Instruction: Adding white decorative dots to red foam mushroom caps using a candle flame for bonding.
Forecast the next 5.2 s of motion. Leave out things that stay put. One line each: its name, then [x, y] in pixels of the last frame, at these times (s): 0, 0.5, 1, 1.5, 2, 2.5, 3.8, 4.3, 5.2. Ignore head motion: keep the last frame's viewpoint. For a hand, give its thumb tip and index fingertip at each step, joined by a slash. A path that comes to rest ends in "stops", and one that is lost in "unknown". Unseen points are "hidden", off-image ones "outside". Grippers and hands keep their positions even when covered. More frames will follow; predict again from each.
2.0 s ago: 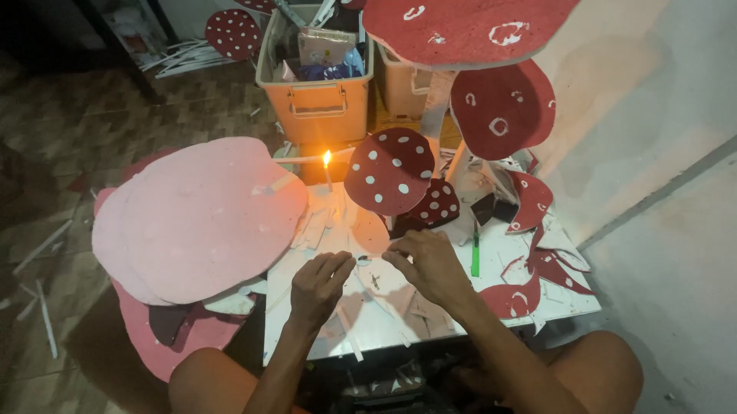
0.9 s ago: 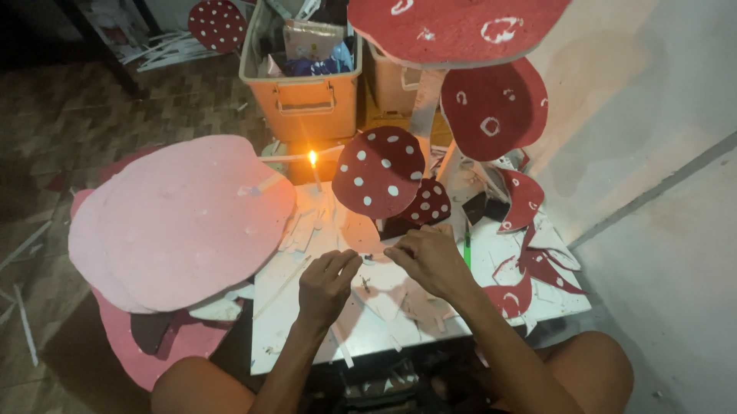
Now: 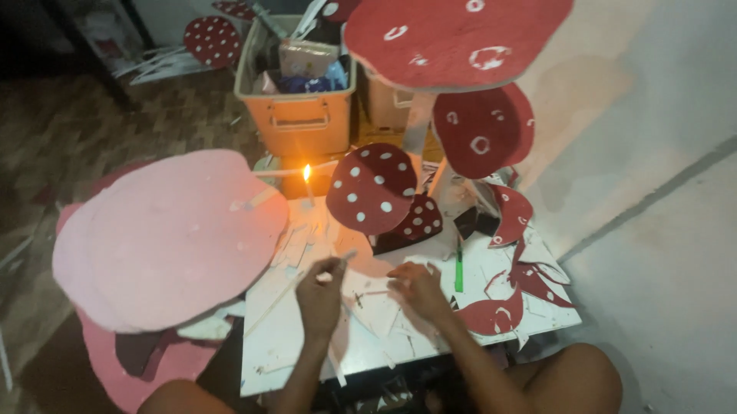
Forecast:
thin glue stick with scorched tip: [372, 293] hidden hidden hidden hidden hidden [370, 297] [329, 240] [297, 188]
white foam dot: [348, 256] [468, 225] [483, 138] [484, 139] [485, 138] [484, 137] [465, 144] stops
left hand: [342, 265]/[340, 262] [460, 231]/[456, 222] [481, 162]/[439, 165] [478, 140]/[458, 144] [476, 140]/[461, 141] [493, 135]/[464, 136] [286, 293]/[283, 290] [306, 299]/[306, 298] [301, 301]/[303, 297]
right hand: [392, 285]/[388, 280] [476, 229]/[477, 219] [495, 137]/[504, 129] [487, 139]/[500, 129] [491, 140]/[507, 127] [526, 151]/[533, 156] [388, 302]/[386, 297] [325, 247]/[326, 235] [299, 199]/[300, 199]

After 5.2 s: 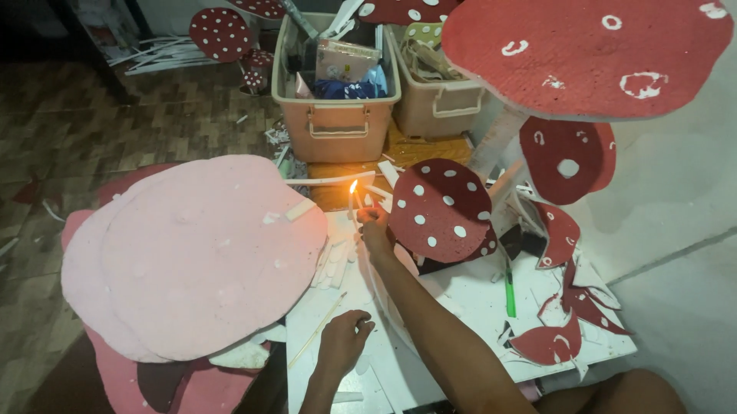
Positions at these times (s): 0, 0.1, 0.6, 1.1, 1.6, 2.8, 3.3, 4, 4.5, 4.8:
thin glue stick with scorched tip: [359, 201] [358, 199] [362, 200] [359, 197] [359, 199] [368, 240] [521, 307] [527, 314] [526, 329] [531, 332]
thin wooden skewer: [317, 329] [317, 329] [317, 329] [317, 329] [317, 329] [317, 329] [321, 322] [430, 321] [443, 327] [443, 327]
left hand: [369, 327]/[367, 321] [370, 326]/[368, 319] [370, 326]/[369, 319] [369, 326]/[367, 318] [370, 326]/[368, 318] [373, 324]/[372, 325] [320, 338]/[314, 331] [419, 335]/[423, 325] [364, 254]/[360, 245] [358, 258]/[357, 255]
right hand: [362, 214]/[360, 214] [359, 214]/[360, 215] [369, 209]/[373, 203] [361, 211]/[365, 209] [367, 207]/[371, 204] [381, 252]/[376, 261] [514, 321]/[512, 318] [515, 326]/[511, 333] [519, 344]/[511, 342] [526, 348]/[519, 344]

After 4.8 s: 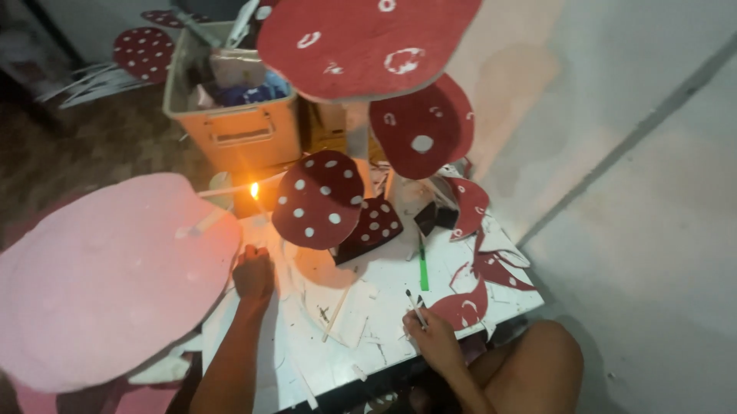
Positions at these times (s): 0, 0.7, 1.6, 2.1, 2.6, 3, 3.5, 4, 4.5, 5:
thin glue stick with scorched tip: [416, 308] [343, 300] [343, 292] [350, 301] [376, 297] [393, 283] [419, 234] [401, 227] [421, 230] [390, 174]
white foam dot: hidden [322, 295] [328, 300] [330, 303] [326, 300] [400, 270] [427, 227] [435, 221] [443, 215] [483, 78]
left hand: [263, 260]/[262, 258] [317, 303]/[312, 299] [318, 306]/[318, 303] [319, 310]/[320, 306] [313, 309]/[320, 306] [380, 285]/[389, 285] [408, 236]/[415, 237] [388, 233]/[395, 234] [412, 228]/[416, 230] [411, 168]/[388, 180]
right hand: [408, 324]/[408, 321] [352, 307]/[351, 304] [361, 290]/[362, 296] [354, 315]/[339, 293] [384, 317]/[379, 290] [408, 281]/[400, 263] [432, 238]/[425, 220] [454, 205]/[454, 218] [441, 228]/[440, 212] [463, 84]/[478, 73]

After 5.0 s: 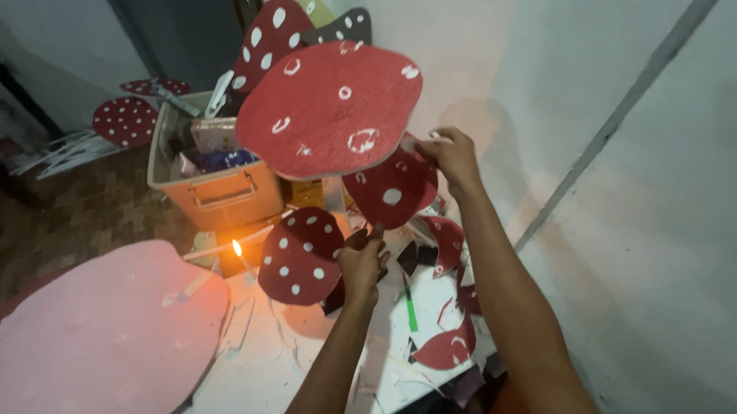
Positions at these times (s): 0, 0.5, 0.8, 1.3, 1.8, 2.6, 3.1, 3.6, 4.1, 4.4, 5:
green-handled knife: [411, 308] [411, 308] [411, 308] [411, 308] [411, 308] [411, 308] [408, 302] [410, 249] [354, 226] [349, 217] [358, 211]
left hand: [381, 224]/[362, 234] [384, 219]/[372, 218] [381, 218]/[372, 220] [383, 222]/[375, 221] [380, 246]/[371, 242] [307, 372]/[310, 372] [300, 343]/[291, 344] [370, 221]/[358, 217] [364, 218]/[357, 212] [367, 215]/[363, 206] [371, 216]/[376, 209]
right hand: [419, 144]/[432, 132] [395, 124]/[408, 122] [400, 122]/[413, 120] [401, 124]/[414, 114] [449, 116]/[460, 113] [323, 355]/[312, 380] [402, 315]/[416, 314] [415, 277]/[412, 276] [355, 246]/[366, 257] [349, 233]/[361, 249] [367, 233]/[372, 224]

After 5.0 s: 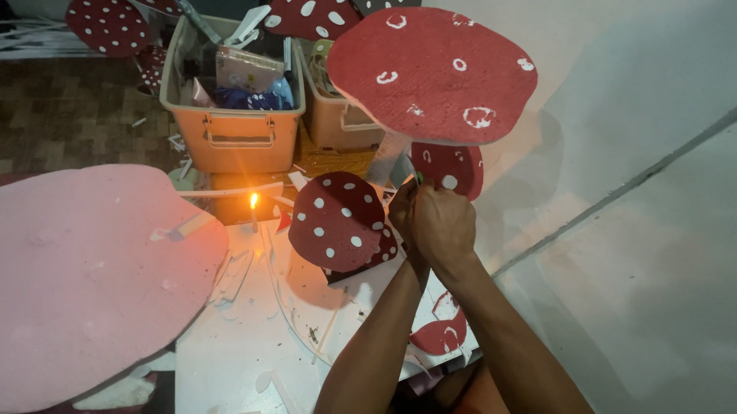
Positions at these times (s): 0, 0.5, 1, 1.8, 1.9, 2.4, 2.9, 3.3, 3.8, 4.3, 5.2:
green-handled knife: [418, 178] [418, 182] [423, 184] [491, 279] [464, 292] [426, 315] [388, 300] [379, 304] [379, 304] [379, 304] [369, 306]
left hand: [422, 187]/[424, 181] [432, 184]/[424, 179] [436, 182]/[427, 179] [422, 193]/[411, 184] [424, 235]/[389, 217] [384, 331]/[386, 329] [328, 342]/[330, 330] [236, 331]/[232, 323] [264, 340]/[263, 333] [255, 350]/[250, 347] [283, 310]/[277, 302]
right hand: [427, 202]/[431, 195] [423, 202]/[433, 202] [427, 203]/[436, 202] [499, 296]/[490, 286] [472, 309]/[463, 301] [453, 322]/[440, 310] [412, 306]/[409, 288] [400, 319]/[406, 326] [359, 322]/[363, 328] [378, 326]/[379, 319] [385, 307]/[379, 301]

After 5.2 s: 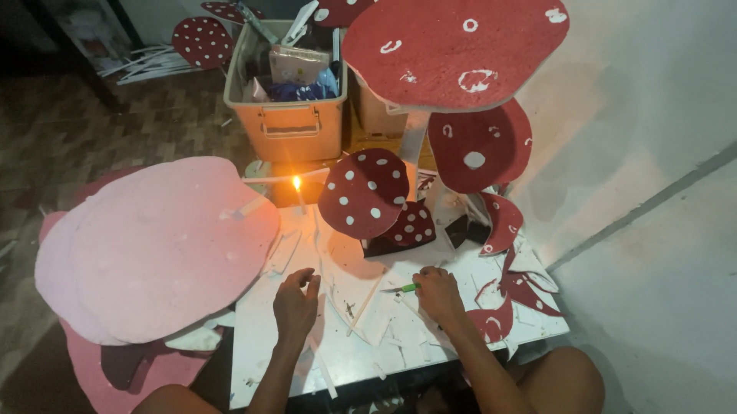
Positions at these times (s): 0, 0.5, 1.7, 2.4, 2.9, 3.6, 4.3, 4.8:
thin glue stick with scorched tip: hidden hidden hidden hidden [298, 203] [290, 265] [319, 280] [295, 203]
left hand: [316, 281]/[313, 273] [292, 289]/[293, 290] [306, 310]/[308, 299] [343, 310]/[341, 304] [304, 311]/[302, 304] [271, 273]/[272, 274] [273, 276]/[276, 269] [288, 304]/[281, 305]
right hand: [421, 290]/[416, 284] [423, 288]/[422, 285] [345, 309]/[352, 310] [401, 315]/[403, 316] [307, 215]/[301, 220] [303, 279]/[303, 276] [327, 277]/[323, 290] [301, 220]/[299, 221]

